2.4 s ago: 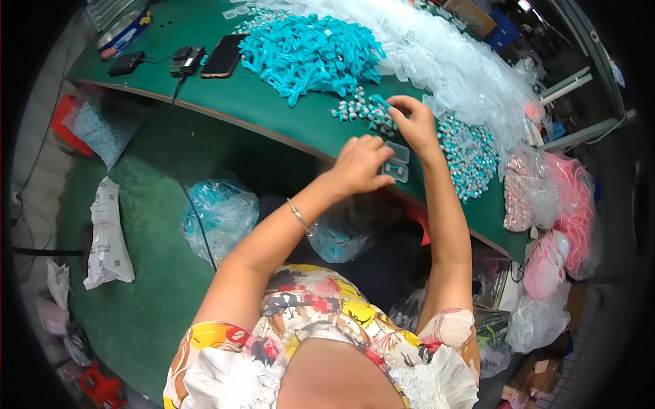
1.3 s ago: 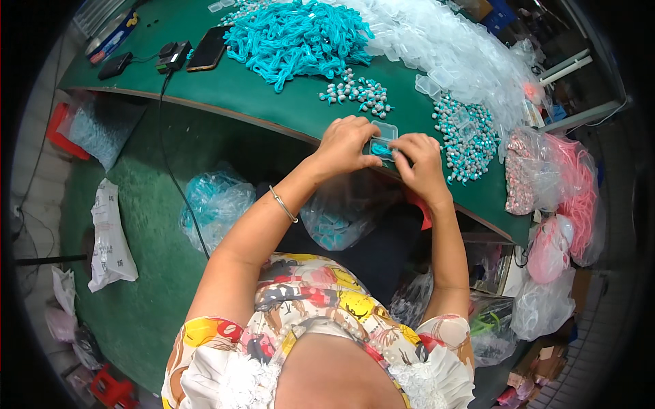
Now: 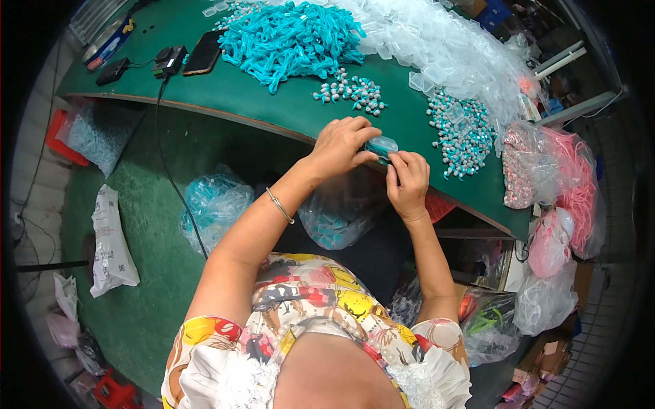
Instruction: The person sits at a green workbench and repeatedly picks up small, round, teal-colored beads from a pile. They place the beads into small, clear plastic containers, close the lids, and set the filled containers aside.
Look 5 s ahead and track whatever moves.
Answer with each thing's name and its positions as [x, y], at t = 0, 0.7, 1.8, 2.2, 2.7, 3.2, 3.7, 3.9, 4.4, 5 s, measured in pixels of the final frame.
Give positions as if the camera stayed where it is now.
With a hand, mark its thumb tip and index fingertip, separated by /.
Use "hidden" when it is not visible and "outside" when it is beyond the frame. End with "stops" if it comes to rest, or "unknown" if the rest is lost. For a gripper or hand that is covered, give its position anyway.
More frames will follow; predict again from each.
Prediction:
clear hinged plastic case: [422, 83] [422, 83] [422, 83] [422, 83] [419, 80] [394, 133] [395, 134] [395, 134] [396, 133] [385, 139]
left hand: [372, 158]/[378, 133] [380, 152]/[378, 140] [382, 156]/[385, 144] [379, 153]/[379, 146] [373, 201]/[374, 189] [375, 114]/[379, 109] [370, 129]/[372, 124] [375, 132]/[377, 125] [386, 143]/[391, 131] [378, 158]/[380, 134]
right hand: [392, 165]/[392, 153] [389, 153]/[390, 139] [388, 160]/[395, 143] [382, 162]/[387, 150] [422, 90]/[424, 87] [406, 153]/[408, 147] [429, 115]/[432, 108] [425, 115]/[427, 110] [403, 146]/[398, 140] [353, 77]/[353, 69]

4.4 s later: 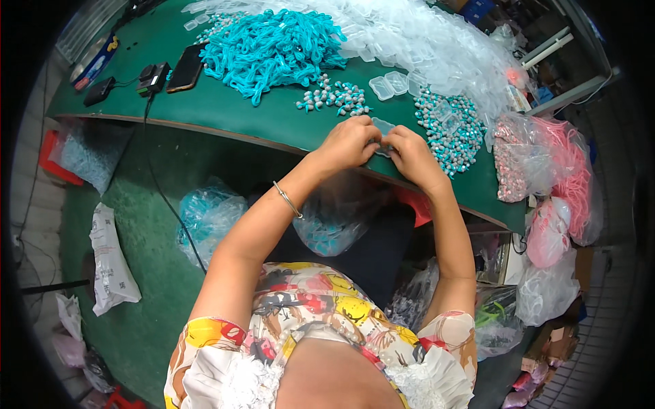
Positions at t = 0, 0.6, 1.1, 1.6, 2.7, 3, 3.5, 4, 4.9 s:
clear hinged plastic case: [383, 136] [372, 143] [374, 144] [372, 143] [373, 143] [374, 144] [375, 151] [382, 174] hidden
clear hinged plastic case: [389, 85] [389, 85] [389, 85] [389, 85] [389, 85] [389, 85] [389, 85] [391, 85] [376, 146]
bundled teal cord: hidden hidden [333, 82] [376, 138] [371, 151] [373, 149] [375, 153] [383, 174] hidden
left hand: [374, 147]/[378, 135] [367, 163]/[367, 139] [370, 164]/[368, 140] [365, 164]/[363, 138] [364, 163]/[363, 140] [365, 164]/[361, 142] [371, 157]/[368, 138] [376, 178]/[366, 171] [334, 119]/[335, 118]
right hand: [391, 149]/[386, 143] [337, 83]/[336, 74] [338, 83]/[344, 77] [389, 147]/[391, 139] [386, 155]/[385, 151] [386, 145]/[387, 137] [382, 158]/[384, 142] [388, 96]/[393, 93] [420, 134]/[422, 131]

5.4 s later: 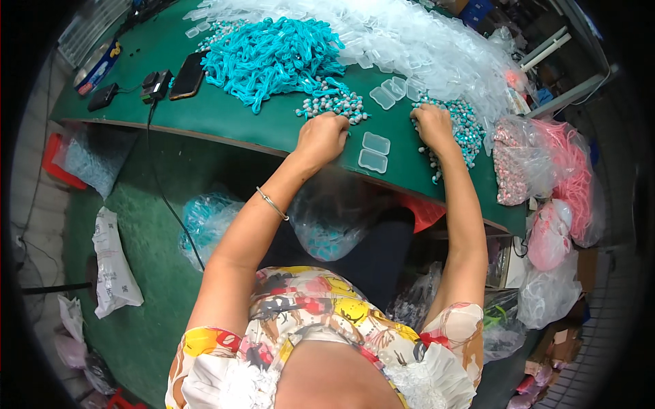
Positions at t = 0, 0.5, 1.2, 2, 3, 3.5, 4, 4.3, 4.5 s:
bundled teal cord: hidden hidden [349, 99] [371, 146] [362, 155] stops
left hand: [346, 133]/[345, 128] [367, 159]/[365, 154] [366, 169]/[365, 147] [363, 170]/[360, 147] [359, 170]/[363, 145] [358, 168]/[362, 149] [356, 164]/[360, 152] [356, 161]/[359, 153] [357, 155]/[359, 151]
right hand: [417, 120]/[415, 115] [377, 164]/[384, 154] [357, 107]/[357, 102] [379, 152]/[379, 142] [372, 161]/[371, 154] [367, 167]/[367, 161] stops

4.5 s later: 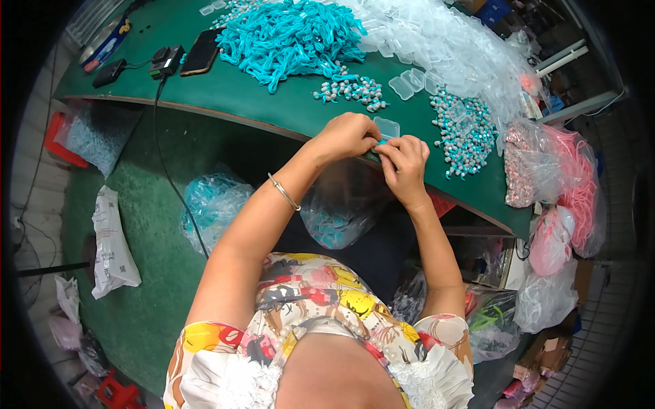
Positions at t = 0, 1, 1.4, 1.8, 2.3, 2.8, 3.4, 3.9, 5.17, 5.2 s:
clear hinged plastic case: [385, 136] [385, 142] [388, 148] [379, 132] [367, 204] hidden hidden hidden hidden hidden
clear hinged plastic case: [406, 85] [406, 85] [406, 85] [406, 85] [405, 89] [396, 136] [394, 134] [394, 134] [388, 141] [388, 141]
bundled teal cord: [382, 143] [385, 148] [390, 148] [381, 132] [369, 205] hidden hidden hidden hidden hidden
left hand: [372, 143]/[375, 139] [376, 155]/[382, 127] [379, 148]/[377, 137] [375, 135]/[370, 133] [363, 209]/[361, 199] [379, 157]/[379, 148] [384, 105]/[382, 105] [389, 126]/[390, 119] [382, 157]/[381, 134] [383, 157]/[381, 134]
right hand: [382, 155]/[380, 150] [397, 139]/[402, 129] [390, 154]/[392, 140] [384, 136]/[383, 124] [408, 93]/[411, 86] [405, 141]/[405, 133] [436, 118]/[435, 115] [429, 126]/[429, 120] [354, 82]/[348, 75] [354, 83]/[348, 76]

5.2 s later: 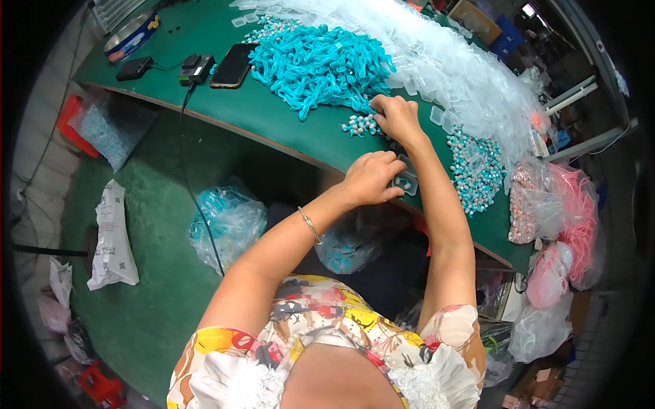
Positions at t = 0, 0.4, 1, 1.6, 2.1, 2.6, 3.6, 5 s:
clear hinged plastic case: [406, 177] [406, 175] [402, 173] [405, 179] [400, 181] [383, 237] hidden hidden
clear hinged plastic case: [474, 158] [474, 158] [474, 158] [474, 158] [474, 158] [473, 153] [408, 174] [395, 178]
bundled teal cord: [366, 107] [407, 147] [400, 175] [404, 181] hidden hidden hidden hidden
left hand: [400, 192]/[401, 170] [398, 191]/[401, 169] [398, 191]/[399, 167] [401, 191]/[403, 166] [395, 181]/[389, 177] [381, 242]/[378, 231] [387, 150]/[388, 144] [393, 188]/[397, 166]
right hand: [377, 116]/[373, 109] [417, 156]/[418, 146] [411, 183]/[411, 178] [414, 180]/[418, 168] [401, 186]/[400, 180] [469, 152]/[468, 152] [448, 180]/[449, 175] [369, 98]/[364, 90]

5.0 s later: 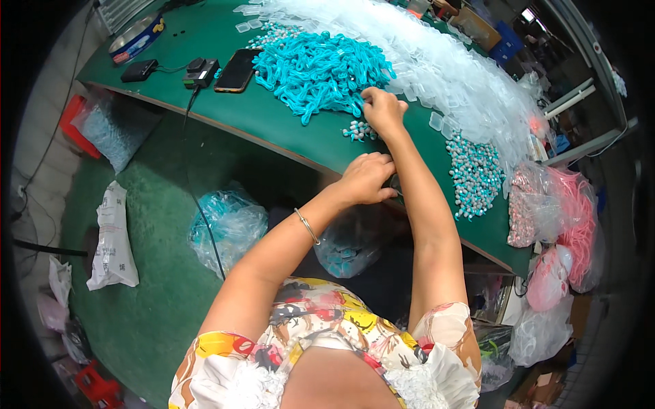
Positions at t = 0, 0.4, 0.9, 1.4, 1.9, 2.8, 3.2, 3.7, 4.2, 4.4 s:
clear hinged plastic case: [394, 182] [403, 179] [401, 178] [402, 178] [401, 186] [397, 180] [396, 180] [401, 183] [401, 219] [380, 235]
bundled teal cord: [359, 102] [410, 152] [398, 182] [400, 183] [400, 188] [397, 183] [396, 183] [402, 185] [402, 219] hidden
left hand: [392, 192]/[396, 170] [391, 194]/[398, 171] [389, 194]/[395, 169] [390, 193]/[395, 173] [392, 192]/[400, 171] [386, 191]/[389, 170] [384, 191]/[389, 169] [396, 186]/[392, 176] [395, 224]/[390, 215] [388, 227]/[383, 217]
right hand: [368, 104]/[363, 96] [417, 157]/[417, 149] [411, 183]/[406, 179] [413, 172]/[415, 163] [407, 198]/[414, 182] [396, 194]/[409, 168] [396, 191]/[407, 166] [400, 190]/[403, 177] [425, 129]/[430, 122] [422, 128]/[427, 121]

